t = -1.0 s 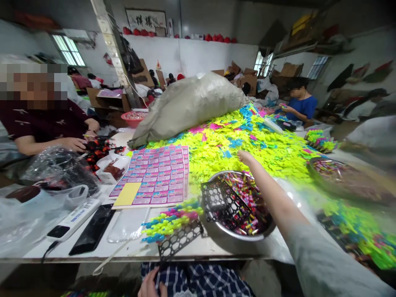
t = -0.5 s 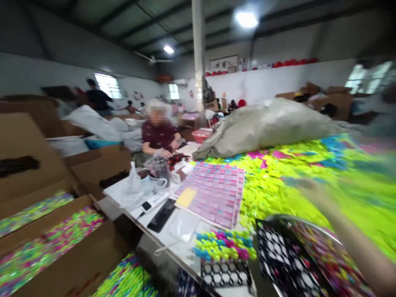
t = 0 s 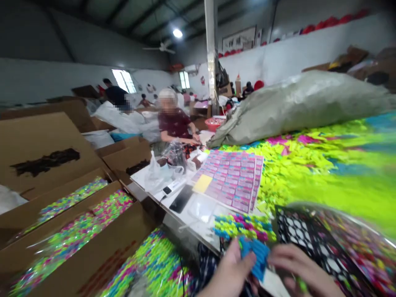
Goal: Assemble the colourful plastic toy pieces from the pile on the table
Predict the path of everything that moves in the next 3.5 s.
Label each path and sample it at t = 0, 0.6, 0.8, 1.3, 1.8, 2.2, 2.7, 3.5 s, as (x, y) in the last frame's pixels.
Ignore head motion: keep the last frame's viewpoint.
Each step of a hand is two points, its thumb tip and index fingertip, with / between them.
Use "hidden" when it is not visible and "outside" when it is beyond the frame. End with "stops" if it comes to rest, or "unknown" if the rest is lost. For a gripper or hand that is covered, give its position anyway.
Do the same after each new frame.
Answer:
bunch of blue plastic toy pieces: (254, 255) (234, 235) (237, 241) (217, 250) (192, 261) (204, 253) (211, 251) (221, 256)
left hand: (255, 251)/(255, 243) (238, 241)/(234, 232) (241, 250)/(241, 238) unknown
right hand: (286, 278)/(268, 259) (256, 252)/(258, 250) (259, 242)/(255, 232) unknown

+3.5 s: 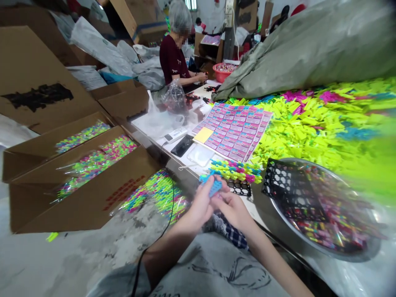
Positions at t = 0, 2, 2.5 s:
bunch of blue plastic toy pieces: (213, 185) (210, 176) (214, 177)
left hand: (215, 178)/(219, 182) (209, 168)/(211, 157) (213, 171)/(219, 158)
right hand: (213, 201)/(210, 206) (215, 186)/(214, 167) (219, 191)/(218, 168)

